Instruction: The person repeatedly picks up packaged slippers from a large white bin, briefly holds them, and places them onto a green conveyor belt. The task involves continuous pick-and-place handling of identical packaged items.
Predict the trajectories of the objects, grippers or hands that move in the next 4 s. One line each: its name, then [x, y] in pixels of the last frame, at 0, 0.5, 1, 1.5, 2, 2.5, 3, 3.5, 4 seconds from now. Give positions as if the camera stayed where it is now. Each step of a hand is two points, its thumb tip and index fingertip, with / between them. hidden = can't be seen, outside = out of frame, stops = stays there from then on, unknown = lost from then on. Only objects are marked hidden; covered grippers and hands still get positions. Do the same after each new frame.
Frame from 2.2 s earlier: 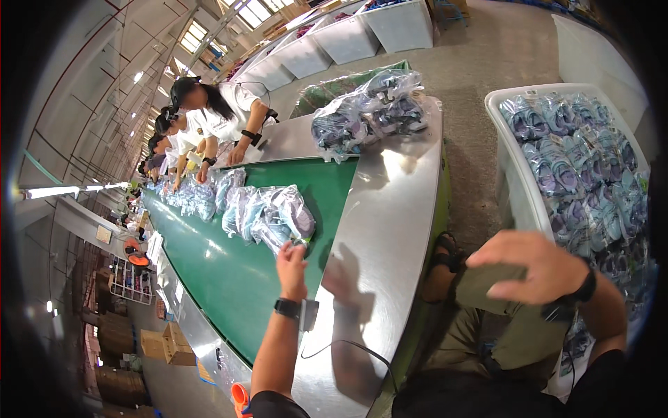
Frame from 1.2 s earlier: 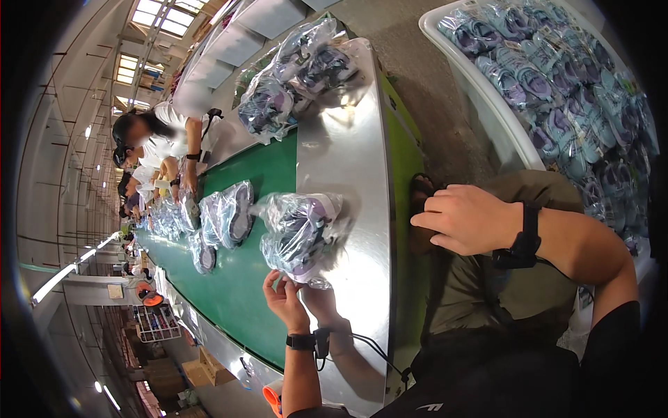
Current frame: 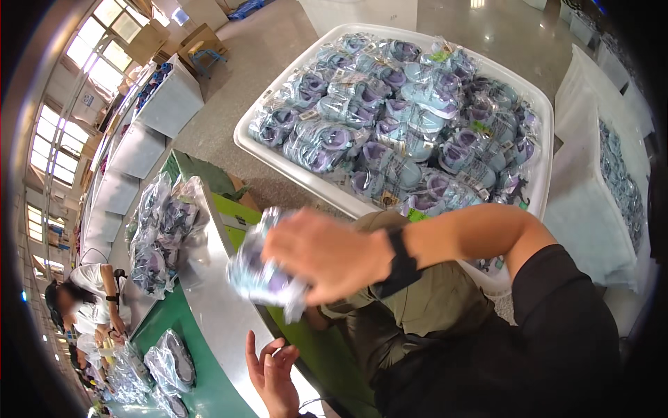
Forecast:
bagged pair of blue-purple slippers: [267, 266] [404, 126] [395, 124] [393, 122] [239, 197] stops
bagged pair of blue-purple slippers: [172, 359] [172, 359] [172, 359] [172, 359] [196, 351] [200, 338] [248, 342] [275, 325] [312, 184]
left hand: [267, 354]/[254, 334] [262, 365]/[252, 352] [258, 368]/[253, 358] [249, 372]/[248, 364] [195, 376]/[189, 377] [204, 361]/[204, 364] [227, 384]/[219, 379] [254, 357]/[235, 344] [253, 362]/[252, 349]
right hand: [304, 291]/[274, 260] [436, 138]/[425, 123] [402, 143]/[392, 117] [413, 130]/[395, 102] [327, 248]/[283, 217] [320, 305]/[295, 293] [324, 311]/[302, 301] [273, 313]/[278, 295] [356, 148]/[330, 133]

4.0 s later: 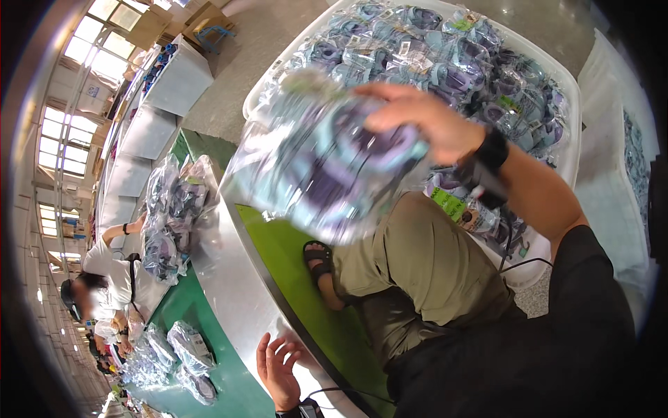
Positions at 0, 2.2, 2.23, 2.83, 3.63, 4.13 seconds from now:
bagged pair of blue-purple slippers: [326, 162] hidden hidden [400, 142] stops
bagged pair of blue-purple slippers: [191, 347] [198, 334] [199, 335] [205, 352] [268, 335] [283, 338]
left hand: [268, 349]/[267, 335] [197, 350]/[198, 348] [198, 350]/[199, 348] [229, 369]/[210, 373] [258, 357]/[272, 342] [265, 370]/[278, 343]
right hand: [375, 124]/[343, 105] [323, 285]/[299, 269] [321, 288]/[298, 271] [331, 297]/[312, 285] [308, 313]/[301, 289] [315, 318]/[292, 287]

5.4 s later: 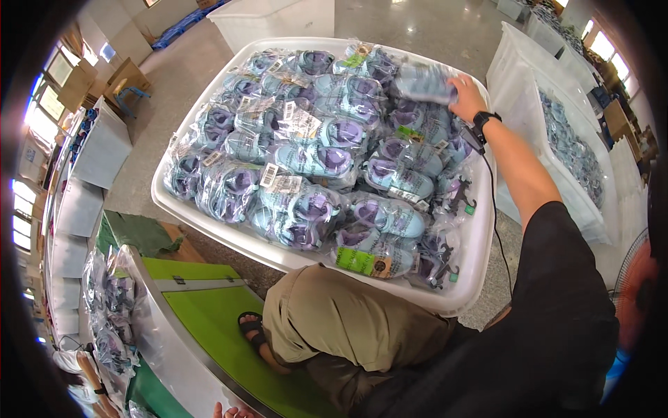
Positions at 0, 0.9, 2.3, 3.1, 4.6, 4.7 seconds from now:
bagged pair of blue-purple slippers: outside outside outside outside [414, 118] [414, 118]
left hand: [228, 416]/[219, 404] outside outside outside outside/[221, 411] outside/[222, 411]
right hand: [454, 99]/[447, 78] [384, 109]/[375, 91] [271, 378]/[244, 371] [246, 391]/[257, 389] [409, 141]/[403, 107] [408, 141]/[402, 107]

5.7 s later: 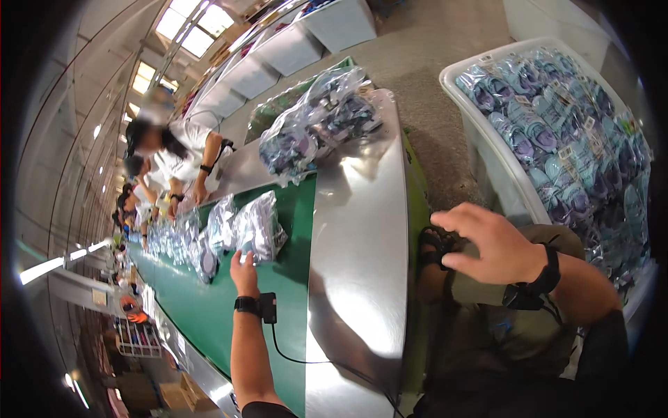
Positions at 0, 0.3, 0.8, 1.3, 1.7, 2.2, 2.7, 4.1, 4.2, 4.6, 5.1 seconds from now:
bagged pair of blue-purple slippers: [259, 227] [260, 235] [283, 266] [314, 262] [373, 274] [523, 207] [621, 244] hidden hidden hidden hidden
bagged pair of blue-purple slippers: [221, 225] [221, 225] [221, 225] [221, 225] [221, 225] [221, 225] [221, 225] [221, 225] [221, 225] [253, 221] [259, 221]
left hand: [250, 251]/[241, 249] [243, 248]/[250, 256] [283, 287]/[267, 272] [292, 285]/[279, 270] [334, 292]/[343, 283] [432, 308]/[421, 263] [387, 298]/[387, 281] [305, 281]/[299, 271] [289, 272]/[281, 264] [248, 245]/[238, 246] [249, 239]/[250, 246]
right hand: [458, 263]/[442, 225] [460, 281]/[451, 262] [466, 291]/[462, 274] [463, 292]/[463, 275] [441, 307]/[426, 266] [557, 265]/[574, 237] [619, 285]/[627, 257] [561, 239]/[533, 208] [508, 256]/[478, 229] [457, 297]/[448, 270] [461, 306]/[450, 282]

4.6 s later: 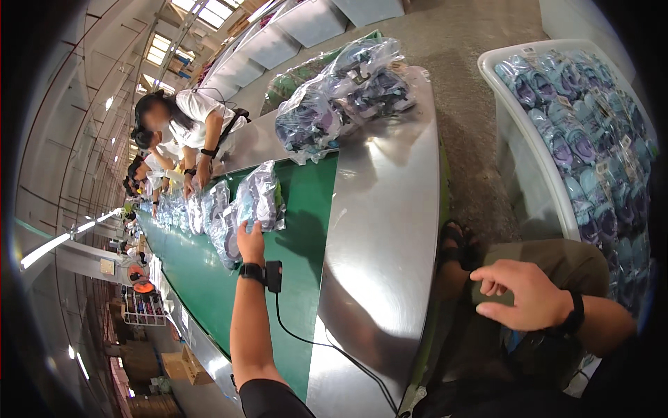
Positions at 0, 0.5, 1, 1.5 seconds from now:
bagged pair of blue-purple slippers: [260, 199] [267, 198] [334, 255] [340, 266]
left hand: [253, 224]/[242, 224] [255, 217]/[255, 223] [291, 283]/[278, 268] [309, 285]/[303, 260]
right hand: [483, 313]/[477, 282] [483, 322]/[477, 295] [481, 329]/[473, 304] [478, 325]/[473, 298]

